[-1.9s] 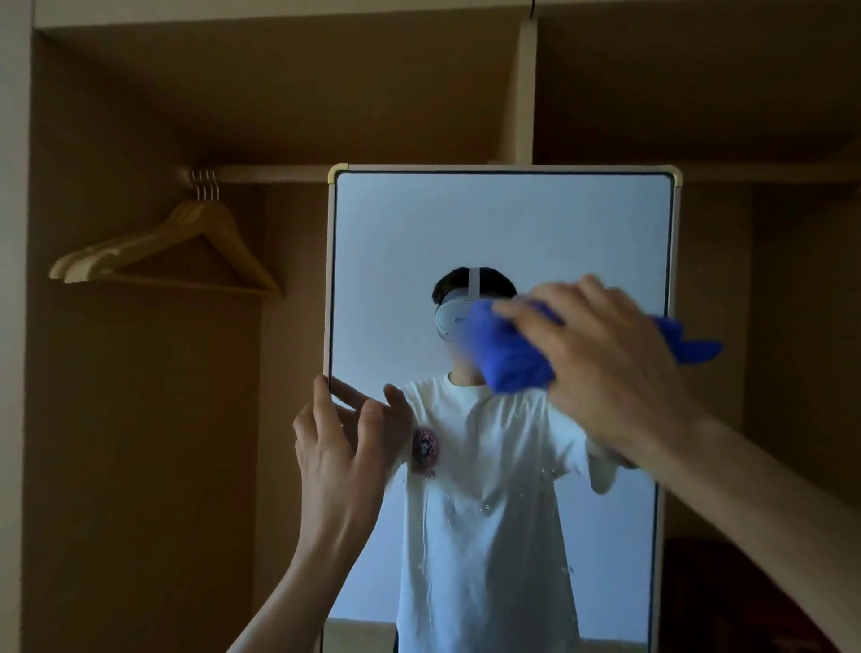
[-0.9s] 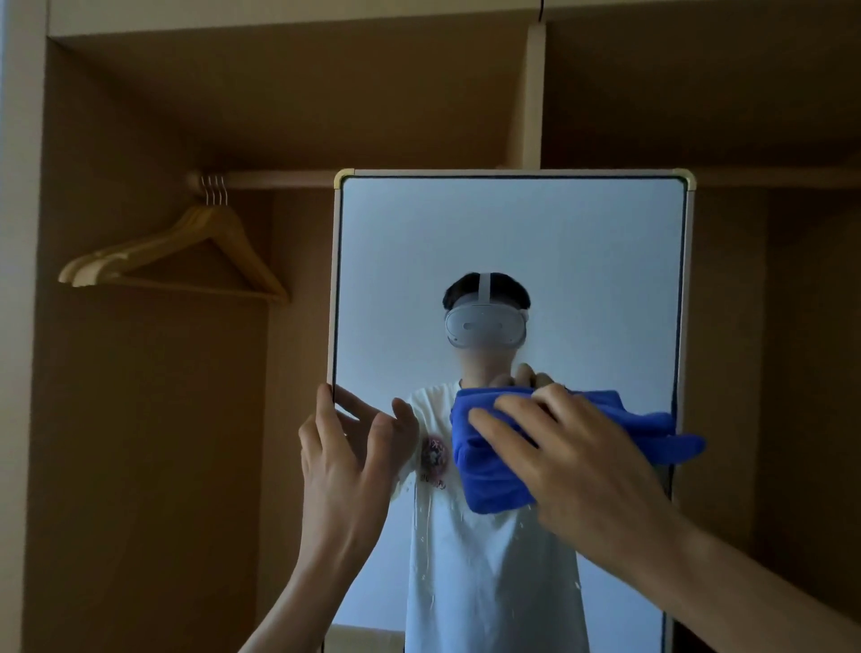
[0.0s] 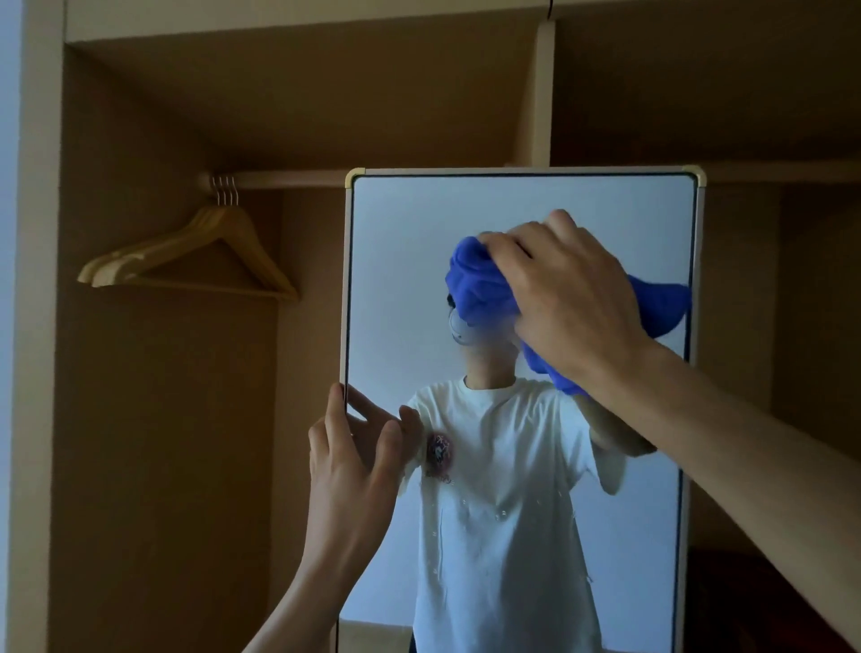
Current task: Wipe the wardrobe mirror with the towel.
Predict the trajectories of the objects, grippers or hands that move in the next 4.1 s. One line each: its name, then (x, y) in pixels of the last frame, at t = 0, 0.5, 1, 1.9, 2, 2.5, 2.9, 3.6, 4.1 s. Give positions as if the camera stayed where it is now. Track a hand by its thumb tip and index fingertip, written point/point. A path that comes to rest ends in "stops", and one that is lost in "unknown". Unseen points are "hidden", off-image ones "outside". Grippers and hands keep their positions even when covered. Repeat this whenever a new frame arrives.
blue towel: (531, 296) (563, 417) (601, 489) (668, 413) (658, 495) (678, 403) (640, 534) (685, 366) (679, 366)
left hand: (391, 421)/(338, 379) (409, 434)/(339, 389) (416, 459)/(337, 414) (418, 477)/(338, 442) (410, 485)/(334, 449) (406, 504)/(331, 468) stops
right hand: (544, 293)/(504, 249) (566, 410)/(524, 366) (618, 492)/(559, 443) (690, 423)/(623, 365) (683, 506)/(610, 448) (707, 416)/(640, 358) (667, 543)/(595, 488) (702, 375)/(665, 309) (701, 372)/(667, 321)

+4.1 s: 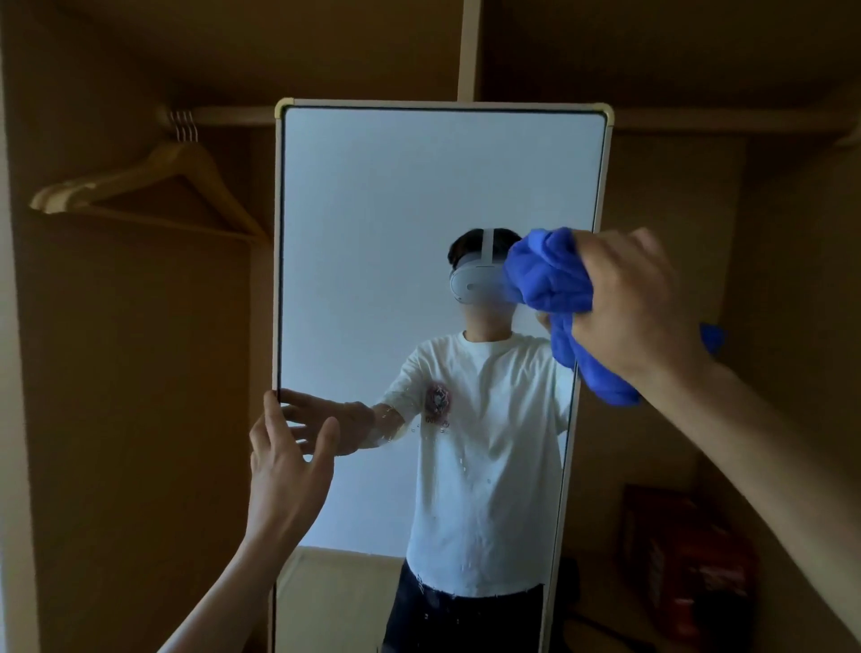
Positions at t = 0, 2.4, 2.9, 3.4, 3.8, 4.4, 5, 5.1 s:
blue towel: (572, 296) (298, 356) (325, 451) (327, 428) (329, 476) (337, 512) (378, 486) (400, 454)
left hand: (333, 417)/(270, 385) (238, 354)/(282, 353) (231, 430)/(278, 407) (223, 446)/(276, 425) (242, 469)/(278, 447) (250, 489)/(272, 463) (281, 507)/(288, 470) (287, 503)/(286, 467)
right hand: (588, 301)/(566, 254) (299, 360)/(286, 313) (307, 452)/(290, 422) (308, 421)/(292, 388) (315, 472)/(299, 437) (333, 511)/(306, 472) (380, 491)/(348, 447) (406, 465)/(368, 416)

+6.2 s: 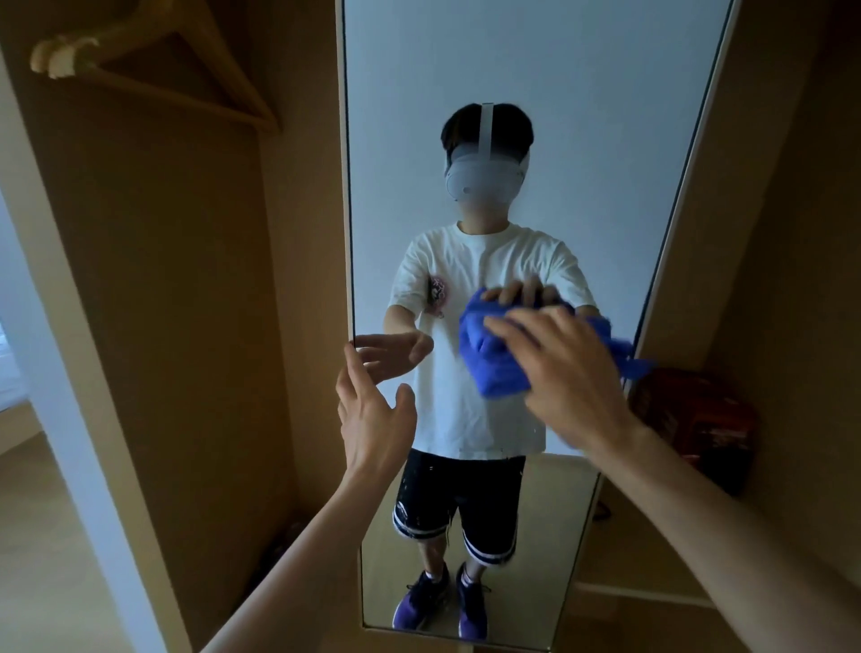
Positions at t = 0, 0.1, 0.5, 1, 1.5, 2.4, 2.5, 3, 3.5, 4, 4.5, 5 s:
blue towel: (527, 350) (545, 308) (545, 419) (563, 407) (557, 377) (608, 405) (624, 355) (553, 368) (509, 376) (494, 394) (487, 405) (497, 401)
left hand: (401, 383)/(348, 340) (401, 382)/(348, 339) (405, 382)/(348, 339) (408, 390)/(350, 343) (396, 391)/(344, 351) (405, 398)/(345, 355) (406, 399)/(345, 355) (406, 405)/(346, 356) (408, 413)/(348, 360) (402, 412)/(349, 367) (403, 402)/(358, 370) (404, 404)/(355, 370)
right hand: (535, 362)/(501, 319) (561, 322)/(527, 269) (536, 432)/(500, 401) (548, 416)/(514, 385) (546, 390)/(508, 353) (622, 415)/(571, 381) (642, 370)/(592, 323) (551, 383)/(511, 341) (500, 380)/(462, 348) (476, 396)/(445, 365) (471, 406)/(438, 380) (483, 404)/(455, 369)

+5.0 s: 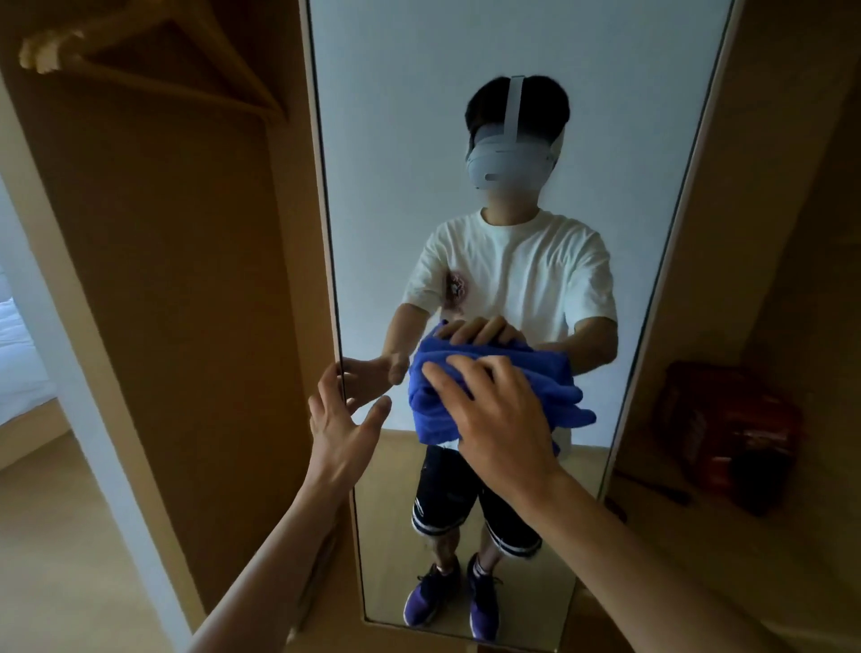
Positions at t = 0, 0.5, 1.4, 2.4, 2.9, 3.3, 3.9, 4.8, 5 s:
blue towel: (484, 399) (630, 325) (414, 340) (375, 371) (602, 383) (363, 389) (578, 400) (544, 434) (510, 454)
left hand: (390, 400)/(345, 363) (397, 397)/(340, 360) (328, 365)/(359, 371) (313, 364)/(353, 366) (325, 386)/(352, 370) (310, 381)/(359, 385) (318, 390)/(341, 380) (386, 482)/(347, 430) (382, 488)/(348, 432)
right hand: (469, 402)/(440, 364) (628, 351)/(669, 304) (423, 355)/(423, 285) (383, 395)/(380, 320) (602, 388)/(641, 366) (359, 403)/(382, 355) (579, 397)/(601, 380) (560, 456)/(543, 402) (517, 477)/(487, 422)

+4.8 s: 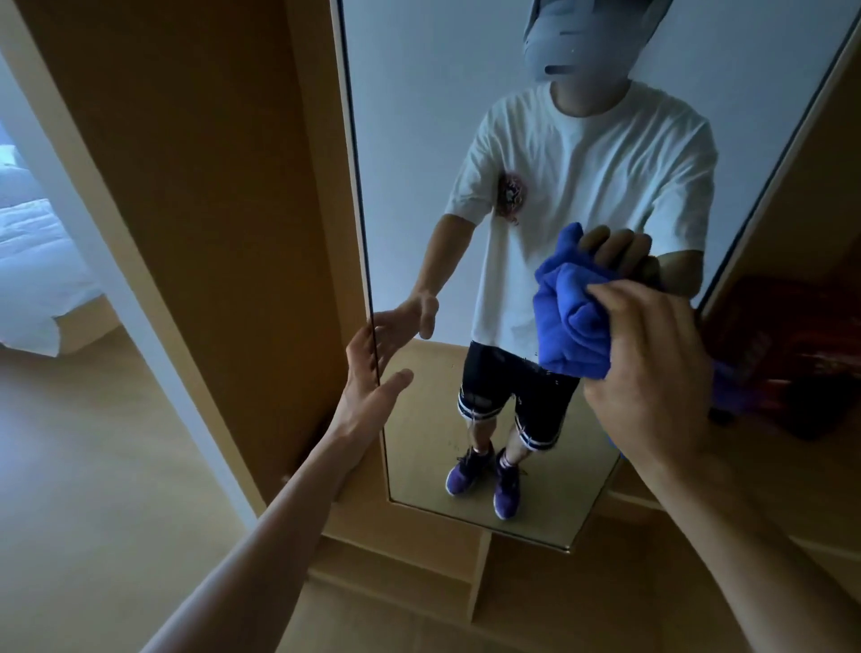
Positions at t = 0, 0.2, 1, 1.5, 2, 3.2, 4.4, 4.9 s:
blue towel: (595, 330) (553, 349) (433, 387) (419, 383) (425, 387) (516, 400) (600, 421) (618, 447)
left hand: (415, 372)/(375, 320) (409, 378)/(376, 322) (377, 399)/(374, 338) (357, 372)/(378, 345) (355, 369)/(381, 350) (405, 400)/(371, 356) (427, 405)/(373, 354) (432, 404)/(377, 356)
right hand: (610, 356)/(599, 293) (559, 374)/(530, 313) (425, 385)/(402, 356) (404, 383)/(387, 352) (407, 385)/(390, 357) (512, 413)/(480, 366) (603, 435)/(563, 389) (620, 470)/(571, 420)

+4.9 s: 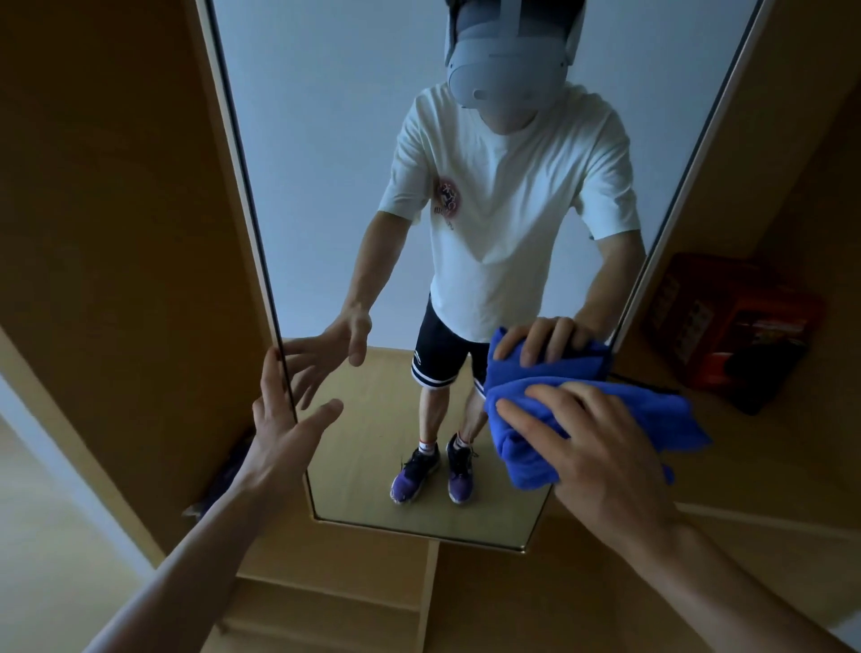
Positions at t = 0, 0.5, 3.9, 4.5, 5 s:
blue towel: (576, 428) (529, 383) (402, 388) (423, 438) (441, 479)
right hand: (579, 456)/(519, 400) (522, 389)/(476, 344) (407, 399)/(422, 336) unknown

